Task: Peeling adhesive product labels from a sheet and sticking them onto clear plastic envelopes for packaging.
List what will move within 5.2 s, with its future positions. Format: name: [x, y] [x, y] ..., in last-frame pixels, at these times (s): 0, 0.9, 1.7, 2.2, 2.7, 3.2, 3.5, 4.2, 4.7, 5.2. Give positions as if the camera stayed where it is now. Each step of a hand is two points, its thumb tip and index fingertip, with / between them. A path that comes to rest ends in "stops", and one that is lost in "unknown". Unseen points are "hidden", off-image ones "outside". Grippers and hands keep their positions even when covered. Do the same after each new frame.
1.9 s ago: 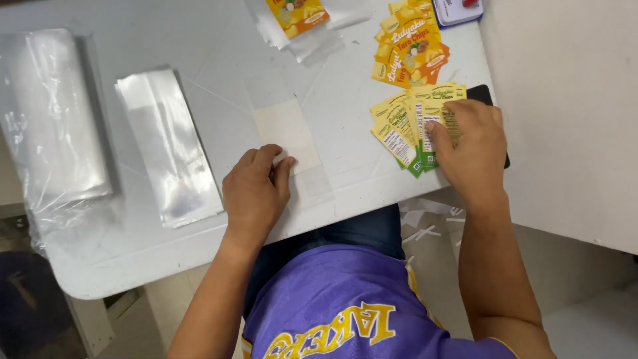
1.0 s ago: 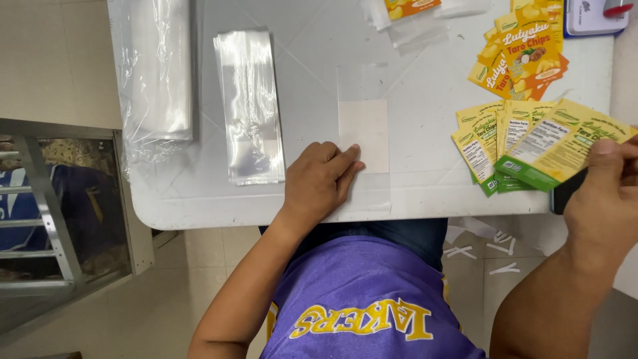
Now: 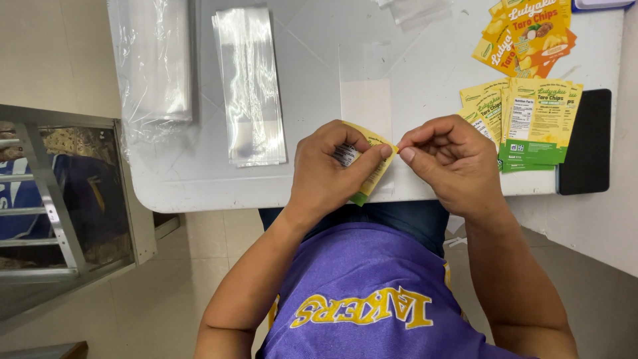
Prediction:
yellow and green label: [367, 160] [368, 153] [369, 148] [374, 114] [396, 139] [372, 118] [397, 156] [385, 156] [367, 121] [368, 117]
left hand: [387, 147]/[367, 150] [393, 147]/[367, 151] [396, 144]/[369, 149] [398, 148]/[400, 142] [378, 146]/[384, 154] [395, 143]/[398, 149] [384, 151]/[390, 158] [383, 138]/[376, 132] [366, 122]/[331, 98] [366, 133]/[353, 112]
right hand: [406, 151]/[413, 137] [401, 151]/[419, 137] [404, 146]/[431, 131] [406, 138]/[436, 129] [420, 128]/[443, 119] [406, 152]/[439, 141] [416, 130]/[422, 126] [387, 154]/[380, 157] [379, 132]/[391, 134] [382, 135]/[398, 132]

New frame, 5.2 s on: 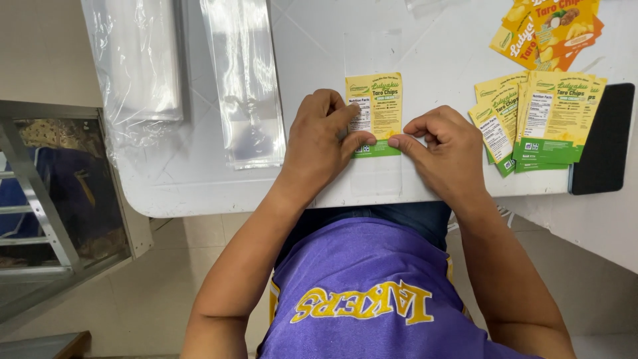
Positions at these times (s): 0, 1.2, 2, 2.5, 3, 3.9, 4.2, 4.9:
yellow and green label: [375, 115] [374, 115] [374, 114] [373, 116] [385, 100] [373, 116] stops
white backing paper: hidden hidden hidden hidden [368, 112] [309, 172] [306, 157] [477, 238]
left hand: [373, 133]/[358, 108] [373, 132]/[361, 100] [371, 131]/[360, 102] [370, 136]/[362, 98] [380, 114]/[336, 56] [291, 178]/[291, 172] [297, 163]/[294, 156] [466, 260]/[470, 255]
right hand: [390, 135]/[407, 131] [391, 136]/[408, 135] [390, 94]/[415, 84] [400, 78]/[398, 75] [390, 90]/[383, 85] [353, 140]/[350, 122] [339, 146]/[350, 118] [385, 129]/[368, 120]

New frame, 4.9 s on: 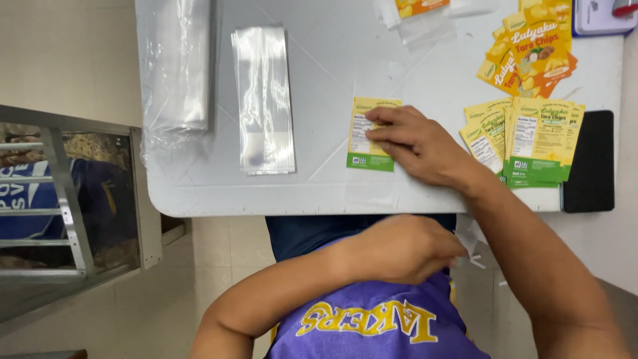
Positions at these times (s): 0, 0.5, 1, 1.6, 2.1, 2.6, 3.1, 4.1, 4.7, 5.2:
clear plastic envelope: [374, 134] [343, 119] outside [316, 19] stops
yellow and green label: [373, 134] [343, 117] outside outside stops
clear plastic envelope: hidden [266, 73] [266, 73] [274, 103] [313, 115] [373, 126] [372, 121] stops
yellow and green label: [540, 140] [540, 140] [540, 140] [541, 149] [541, 146] [562, 136] [423, 157] [382, 165] stops
left hand: [456, 263]/[460, 259] [328, 186]/[354, 152] [354, 44]/outside [277, 194]/[280, 168] [329, 194]/[342, 177] [391, 210]/[385, 190] [401, 172]/[389, 170] [409, 174]/[382, 173] [414, 165]/[382, 167] [411, 161]/[379, 166]
right hand: [382, 143]/[367, 134] [453, 151]/[450, 143] [443, 158]/[441, 151] [533, 152]/[566, 153] [557, 153]/[569, 152] [579, 149]/[590, 150] [437, 170]/[447, 165] [420, 178]/[435, 157] [423, 169]/[443, 154] [420, 164]/[442, 149]

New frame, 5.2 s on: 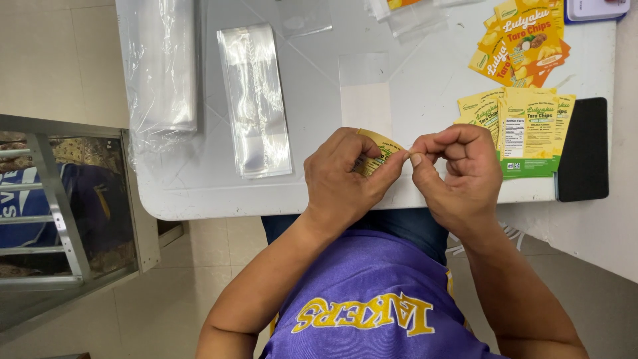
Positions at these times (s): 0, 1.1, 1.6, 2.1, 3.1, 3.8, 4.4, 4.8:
yellow and green label: [377, 154] [395, 123] [392, 157] [389, 151] [369, 122] [367, 118] stops
left hand: [405, 154]/[372, 159] [398, 149]/[406, 148] [387, 156]/[392, 161] [387, 142]/[365, 117] [362, 121]/[344, 116] [367, 127]/[359, 108] stops
right hand: [415, 156]/[436, 140] [414, 143]/[439, 134] [413, 139]/[425, 127] [396, 155]/[383, 158] [390, 125]/[394, 129] [386, 126]/[399, 131] stops

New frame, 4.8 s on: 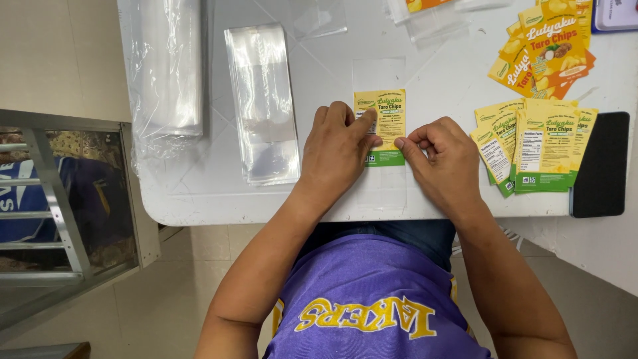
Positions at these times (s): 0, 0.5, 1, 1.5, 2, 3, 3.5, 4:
yellow and green label: [380, 128] [380, 128] [379, 127] [380, 128] [380, 132] [394, 122] [374, 130] [381, 134]
white backing paper: hidden hidden hidden hidden hidden [378, 127] [315, 227] [372, 219]
left hand: [380, 136]/[372, 114] [379, 135]/[371, 105] [379, 134]/[371, 105] [378, 134]/[369, 106] [379, 136]/[371, 107] [374, 114]/[338, 58] [300, 231]/[288, 174] [354, 204]/[360, 194]
right hand: [399, 137]/[412, 143] [400, 137]/[411, 143] [401, 137]/[411, 143] [395, 114]/[415, 112] [393, 93]/[397, 90] [386, 105]/[384, 97] [351, 156]/[386, 100] [363, 154]/[387, 102]

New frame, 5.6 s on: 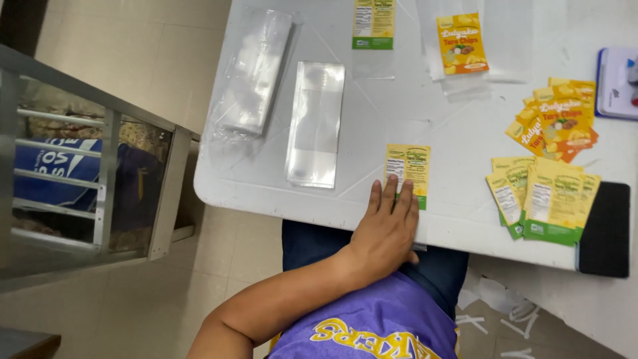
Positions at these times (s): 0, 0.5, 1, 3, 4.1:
clear plastic envelope: [407, 179] [419, 184] [378, 19] [390, 40] [390, 40]
yellow and green label: [408, 177] [419, 182] [393, 8] [382, 32] [382, 32]
clear plastic envelope: [315, 125] [315, 125] [315, 125] [357, 120] [418, 145]
yellow and green label: [554, 201] [554, 201] [554, 201] [584, 189] [417, 178]
left hand: [414, 261]/[412, 196] [402, 232]/[423, 198] [352, 30]/outside [345, 193]/[357, 181] [412, 173]/[413, 172]

